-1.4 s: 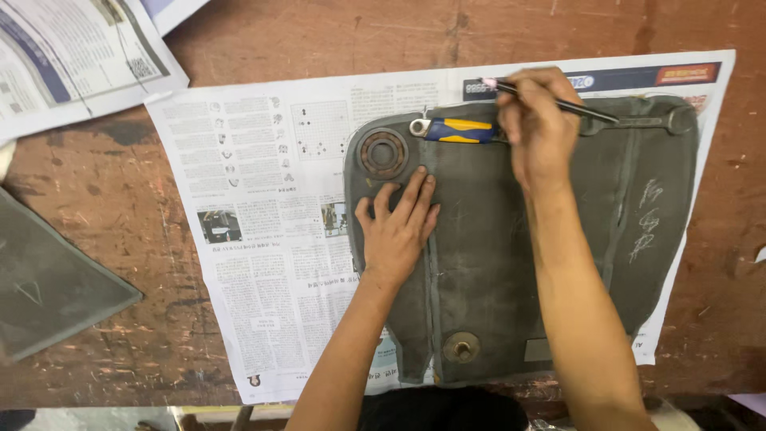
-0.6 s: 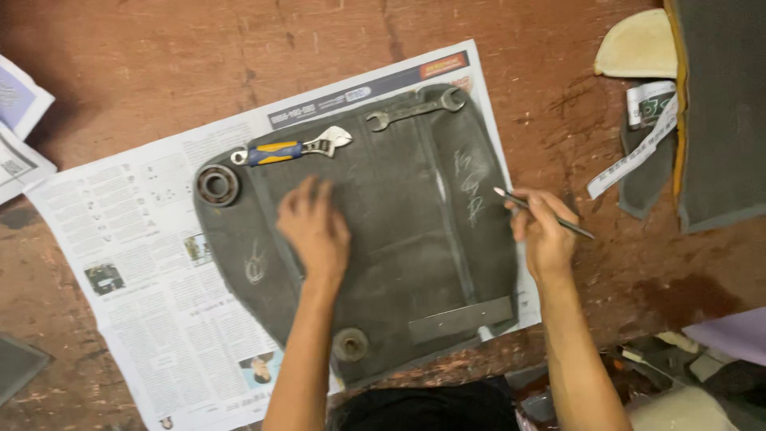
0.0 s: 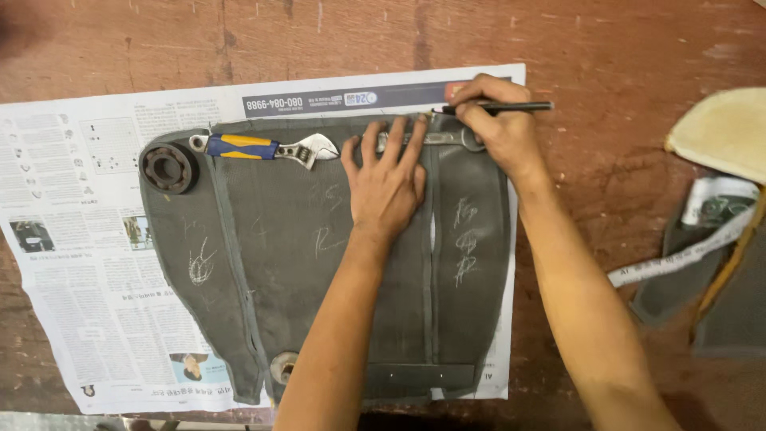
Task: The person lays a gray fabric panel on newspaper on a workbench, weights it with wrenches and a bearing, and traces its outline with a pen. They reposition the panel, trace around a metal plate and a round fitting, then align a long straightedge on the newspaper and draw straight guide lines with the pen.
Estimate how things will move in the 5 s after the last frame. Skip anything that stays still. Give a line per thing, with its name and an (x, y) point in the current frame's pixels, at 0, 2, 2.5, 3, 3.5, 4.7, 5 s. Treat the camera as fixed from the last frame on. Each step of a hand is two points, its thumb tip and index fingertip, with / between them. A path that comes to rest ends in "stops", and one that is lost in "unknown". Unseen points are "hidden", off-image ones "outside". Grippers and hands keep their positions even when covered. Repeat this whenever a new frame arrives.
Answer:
black pen: (493, 108) (490, 407) (483, 403) (484, 403) (484, 398) (431, 366) (411, 360)
left hand: (416, 166)/(422, 122) (423, 319)/(420, 287) (421, 389)/(435, 353) (423, 385)/(434, 349) (424, 388)/(435, 350) (286, 346)/(264, 336) (304, 352)/(280, 344)
right hand: (461, 106)/(454, 103) (468, 397)/(458, 392) (456, 396)/(449, 390) (459, 395)/(452, 392) (458, 391)/(451, 388) (431, 379)/(428, 347) (423, 368)/(425, 345)

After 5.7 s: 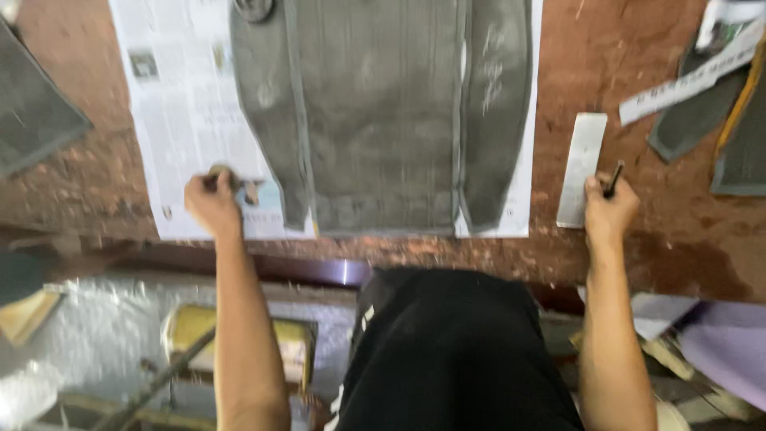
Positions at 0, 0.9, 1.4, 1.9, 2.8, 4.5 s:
black pen: (614, 180) outside outside outside (546, 83) (472, 170)
large gray fabric panel: (381, 96) (381, 96) (381, 96) (381, 96) (409, 95) outside
steel ball bearing: (254, 6) outside outside outside stops
round metal fitting: (220, 181) hidden hidden (203, 177) stops
left hand: (225, 169)/(216, 176) (270, 26)/outside outside (295, 51)/(247, 24) (353, 66)/(325, 22) (387, 13)/outside
right hand: (590, 177)/(597, 175) outside outside (340, 4)/outside (519, 96)/(550, 90) (464, 162)/(471, 142)

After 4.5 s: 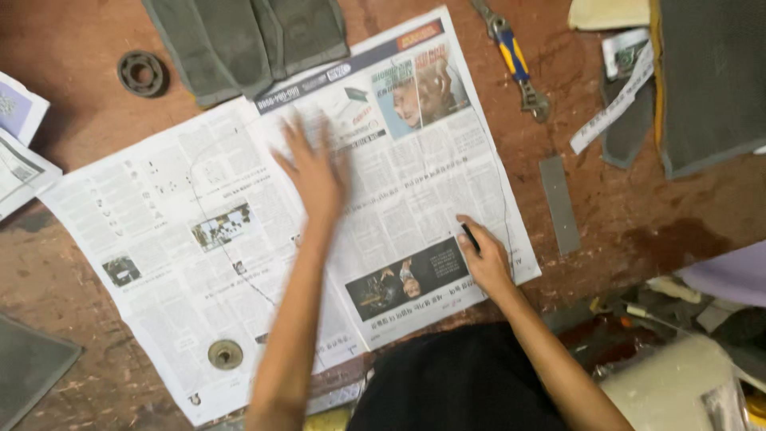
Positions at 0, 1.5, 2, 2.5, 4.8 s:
black pen: (472, 238) hidden hidden hidden (370, 412)
left hand: (345, 140)/(317, 108) outside (423, 415)/(402, 411) (273, 369)/(260, 358) (252, 194)/(234, 180)

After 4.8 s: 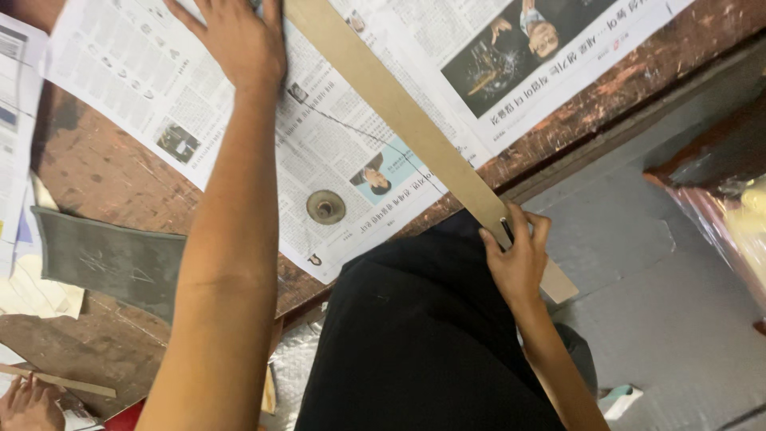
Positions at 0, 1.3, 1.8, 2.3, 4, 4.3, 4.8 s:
black pen: (507, 230) (495, 214) (497, 215) (543, 164) (570, 211) (525, 208) (645, 146)
long tan straightedge: (413, 126) (375, 80) (396, 107) (396, 104) hidden (391, 101) outside
right hand: (485, 233)/(509, 204) (476, 217)/(491, 187) (477, 222)/(492, 185) (544, 140)/(517, 137) (550, 229)/(555, 204) (499, 233)/(521, 198) (603, 172)/(637, 130)

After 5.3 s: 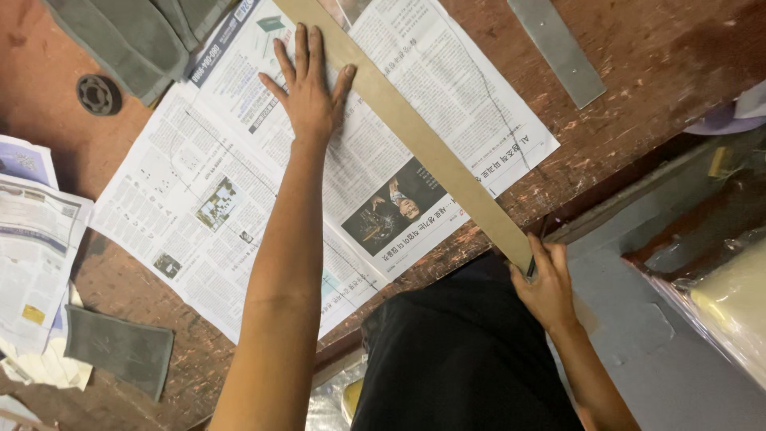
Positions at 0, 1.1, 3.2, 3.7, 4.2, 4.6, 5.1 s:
black pen: (536, 248) (560, 244) (582, 223) (568, 228) (610, 137) (615, 100) (471, 168)
long tan straightedge: (419, 138) (432, 153) (449, 165) (416, 114) (515, 40) (551, 34) (540, 122)
right hand: (513, 268)/(532, 235) (537, 266)/(555, 242) (565, 261)/(565, 232) (540, 266)/(549, 229) (567, 175)/(591, 134) (576, 108)/(608, 62) (464, 176)/(455, 125)

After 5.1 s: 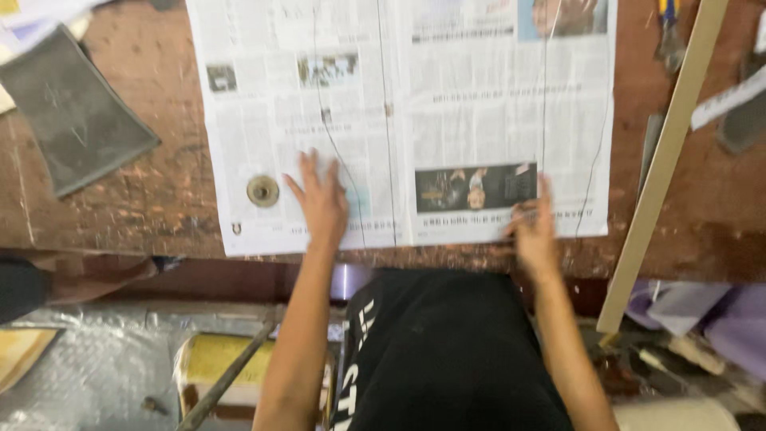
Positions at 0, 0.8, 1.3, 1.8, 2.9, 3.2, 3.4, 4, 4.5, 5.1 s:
black pen: (527, 213) (429, 168) (405, 166) (408, 200) (419, 232) (417, 234) (417, 234) (411, 232) (416, 229) (411, 240)
left hand: (331, 187)/(334, 162) (348, 127)/(346, 98) (355, 133)/(349, 102) (369, 133)/(356, 112) (366, 129)/(354, 108) (367, 130)/(356, 111) (365, 127)/(353, 102) stops
right hand: (516, 215)/(541, 176) (426, 166)/(415, 158) (390, 161)/(380, 163) (390, 202)/(389, 197) (402, 226)/(395, 224) (398, 230)/(393, 229) (399, 228)/(393, 226) (392, 225)/(388, 218) (398, 225)/(391, 221) (393, 234)/(389, 230)

